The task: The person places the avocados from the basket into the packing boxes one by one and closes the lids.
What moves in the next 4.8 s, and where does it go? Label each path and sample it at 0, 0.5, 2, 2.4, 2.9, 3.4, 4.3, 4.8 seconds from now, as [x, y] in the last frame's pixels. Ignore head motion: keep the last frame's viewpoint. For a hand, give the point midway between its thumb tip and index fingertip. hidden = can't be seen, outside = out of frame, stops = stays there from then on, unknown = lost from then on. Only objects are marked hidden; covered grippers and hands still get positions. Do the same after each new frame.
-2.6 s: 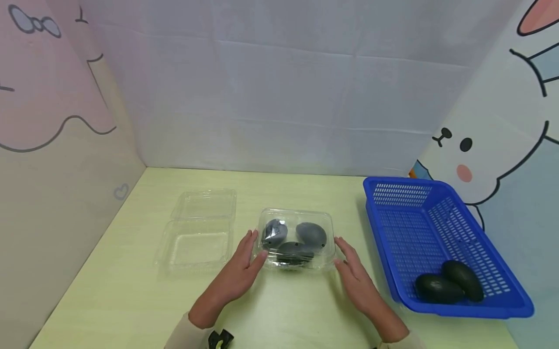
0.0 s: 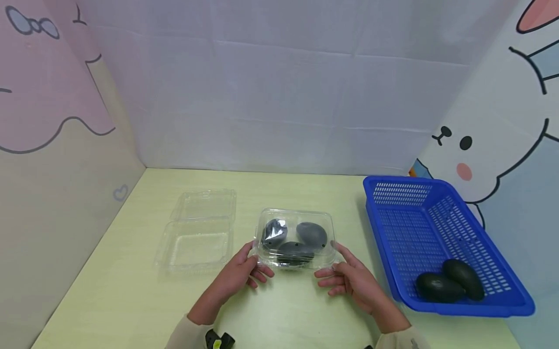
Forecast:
clear plastic box with three avocados: [295, 239] [295, 239] [295, 240] [295, 240] [295, 240] [295, 240] [298, 224] [300, 211]
left hand: [259, 248] [258, 247] [258, 247] [259, 247] [260, 248] [256, 247] [263, 233] [265, 225]
right hand: [331, 253] [331, 253] [331, 253] [331, 253] [330, 253] [331, 252] [334, 237] [336, 224]

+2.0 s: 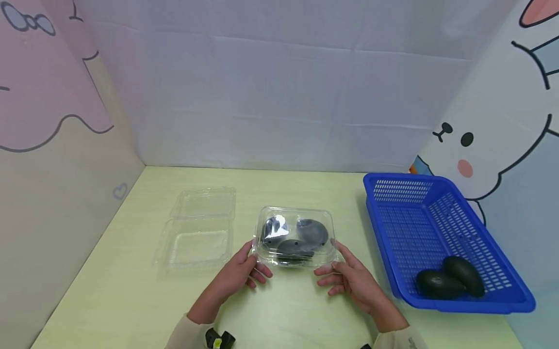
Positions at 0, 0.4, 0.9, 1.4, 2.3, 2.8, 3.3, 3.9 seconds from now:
clear plastic box with three avocados: [295, 238] [295, 238] [295, 238] [295, 237] [298, 222] [299, 209] [300, 200] [299, 197]
left hand: [258, 245] [259, 245] [259, 245] [256, 244] [262, 231] [265, 223] [266, 217] [265, 216]
right hand: [331, 251] [331, 251] [330, 251] [331, 250] [334, 234] [336, 222] [334, 217] [333, 215]

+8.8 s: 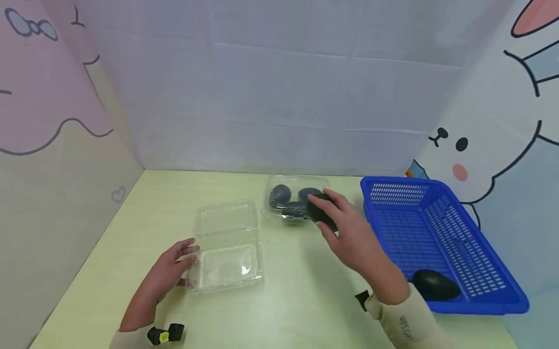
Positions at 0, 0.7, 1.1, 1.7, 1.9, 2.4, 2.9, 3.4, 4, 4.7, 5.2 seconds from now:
dark green avocado: [323, 211] [257, 238] [236, 246] [236, 253] [236, 254] [236, 253] [236, 260] [241, 264] stops
right hand: [313, 211] [248, 245] [229, 253] [228, 260] [227, 260] [227, 258] [230, 257] [260, 254] [320, 237] [365, 229] [393, 233]

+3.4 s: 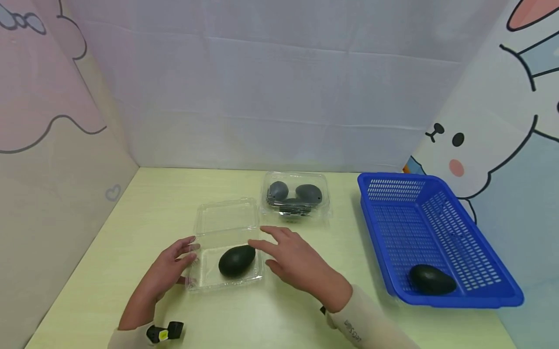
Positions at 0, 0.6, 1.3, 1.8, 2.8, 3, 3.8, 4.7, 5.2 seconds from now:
dark green avocado: [431, 280] [431, 280] [431, 280] [431, 280] [430, 280] [429, 280] [432, 277] [432, 245] [416, 217]
right hand: [257, 253] [317, 235] [361, 226] [390, 230] [412, 265] [414, 273] [415, 274] [417, 245] [402, 218]

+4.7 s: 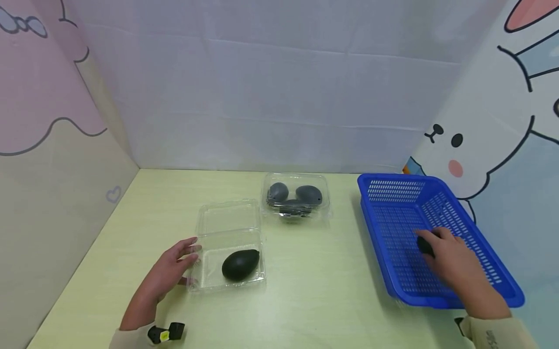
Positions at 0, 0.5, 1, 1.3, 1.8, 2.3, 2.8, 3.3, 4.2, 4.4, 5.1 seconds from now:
dark green avocado: [432, 245] [416, 218] [390, 202] [370, 197] [324, 197] [283, 204] [242, 231] [226, 243] [220, 257] [219, 257] [215, 258]
right hand: [417, 245] [402, 218] [374, 205] [356, 199] [312, 201] [271, 211] [232, 239] [216, 251] [219, 250] [221, 249] [233, 239]

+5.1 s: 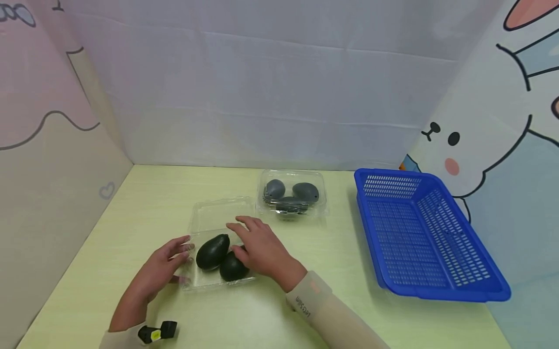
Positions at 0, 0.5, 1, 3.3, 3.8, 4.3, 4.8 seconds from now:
clear plastic clamshell box: [221, 243] [213, 249] [213, 249] [221, 256] stops
left hand: [188, 246] [179, 249] [178, 235] [172, 232] [178, 241] [183, 251] [184, 254]
right hand: [229, 236] [234, 234] [235, 230] [252, 240] [254, 253] stops

